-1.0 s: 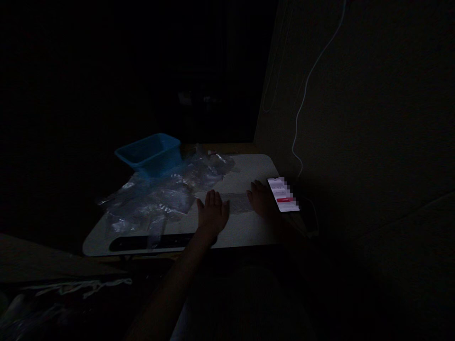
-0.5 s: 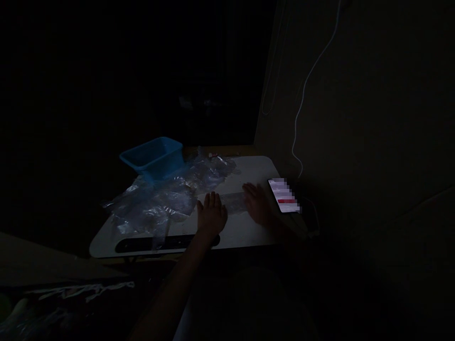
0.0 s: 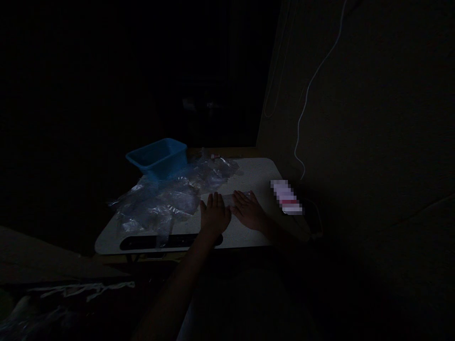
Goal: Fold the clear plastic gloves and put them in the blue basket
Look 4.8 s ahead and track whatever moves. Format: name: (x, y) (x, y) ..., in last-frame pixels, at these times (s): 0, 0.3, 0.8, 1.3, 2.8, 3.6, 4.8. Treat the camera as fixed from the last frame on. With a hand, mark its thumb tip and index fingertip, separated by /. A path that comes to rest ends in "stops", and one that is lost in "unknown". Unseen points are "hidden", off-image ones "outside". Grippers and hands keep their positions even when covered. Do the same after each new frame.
right hand: (231, 208)/(231, 196) (233, 208)/(234, 196) (238, 205)/(239, 194) (245, 203)/(245, 193) unknown

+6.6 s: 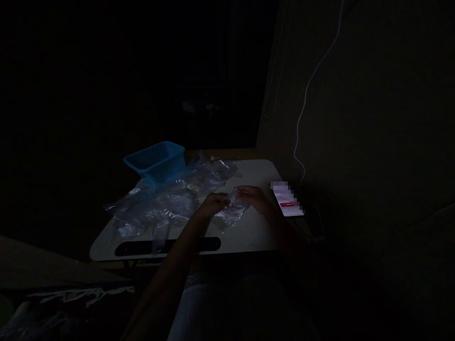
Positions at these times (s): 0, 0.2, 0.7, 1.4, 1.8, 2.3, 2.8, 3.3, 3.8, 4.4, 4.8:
left hand: (232, 202)/(229, 205) (227, 196)/(226, 202) (230, 200)/(228, 203) (228, 196)/(224, 203) (226, 196)/(224, 203) (227, 196)/(225, 203) (227, 195)/(224, 203) (224, 197)/(224, 202) stops
right hand: (237, 195)/(235, 190) (235, 197)/(235, 198) (238, 191)/(243, 198) (234, 197)/(236, 199) (233, 199)/(233, 197) (234, 198)/(235, 197) (235, 197)/(236, 198) (238, 196)/(238, 197) stops

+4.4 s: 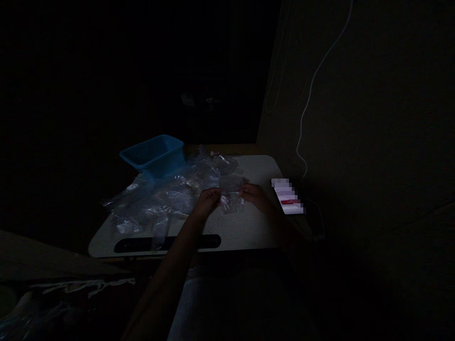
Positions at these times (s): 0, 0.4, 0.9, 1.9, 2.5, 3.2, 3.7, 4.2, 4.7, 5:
left hand: (223, 193)/(222, 198) (223, 193)/(222, 197) (222, 194)/(224, 194) (221, 197)/(224, 200) (228, 204)/(231, 194) (227, 203)/(228, 192) (227, 205)/(225, 192) stops
right hand: (238, 194)/(238, 192) (239, 193)/(240, 193) (240, 192)/(239, 191) (238, 193)/(237, 187) (241, 191)/(237, 186) (229, 203)/(228, 189) (229, 204)/(227, 193) (225, 204)/(224, 187) (223, 206)/(220, 193) (225, 202)/(227, 189)

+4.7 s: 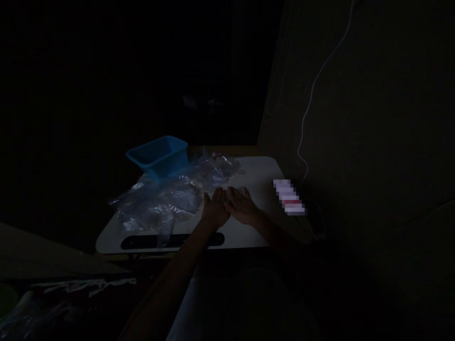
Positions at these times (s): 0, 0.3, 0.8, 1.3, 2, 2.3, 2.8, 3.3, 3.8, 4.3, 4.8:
left hand: (229, 204)/(225, 191) (228, 203)/(225, 191) (229, 203)/(225, 191) (229, 203)/(225, 191) (227, 201)/(223, 191) (226, 202)/(223, 191) (226, 203)/(224, 191) (227, 202)/(223, 191) (226, 202)/(223, 191) (227, 200)/(222, 188) (242, 197)/(238, 189)
right hand: (225, 205)/(222, 193) (228, 202)/(230, 189) (230, 201)/(234, 188) (232, 202)/(237, 187) (235, 200)/(238, 186) (230, 201)/(231, 183) (225, 204)/(226, 190) (229, 202)/(233, 188) (232, 203)/(238, 186) (231, 207)/(235, 191) (235, 208)/(234, 190)

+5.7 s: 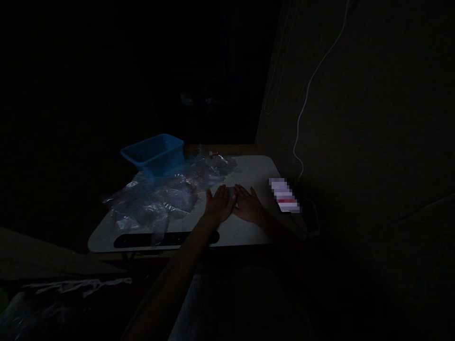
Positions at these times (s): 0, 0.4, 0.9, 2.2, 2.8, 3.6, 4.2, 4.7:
clear plastic glove: (231, 192) (228, 192) (231, 194) (214, 182) (191, 160) (160, 153) (163, 164) (165, 164)
blue plastic basket: (155, 156) (155, 156) (155, 156) (155, 156) (156, 158) (166, 159) (170, 159) hidden
left hand: (233, 197)/(229, 189) (227, 199)/(226, 191) (226, 201)/(226, 189) (202, 187)/(202, 186) (145, 159)/(143, 160) (149, 168)/(151, 164) (148, 169)/(151, 163) unknown
right hand: (230, 206)/(232, 189) (227, 206)/(231, 190) (236, 192)/(233, 183) (219, 179)/(224, 182) (197, 159)/(202, 162) (168, 155)/(168, 152) (162, 165)/(167, 162) (171, 155)/(172, 159)

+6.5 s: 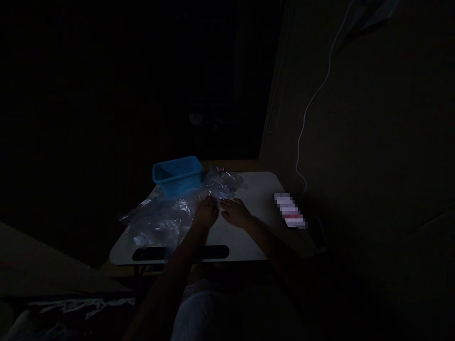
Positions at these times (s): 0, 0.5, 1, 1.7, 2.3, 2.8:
clear plastic glove: (221, 202) (225, 203) (224, 203) (239, 198) (245, 205) (242, 200)
left hand: (216, 208)/(216, 200) (217, 207)/(218, 200) (217, 208)/(217, 201) (233, 198)/(233, 191) (243, 210)/(239, 192) (238, 201)/(235, 192)
right hand: (222, 212)/(218, 204) (231, 214)/(225, 211) (232, 201)/(230, 203) (241, 191)/(242, 195) (243, 183)/(243, 187) (245, 184)/(246, 186)

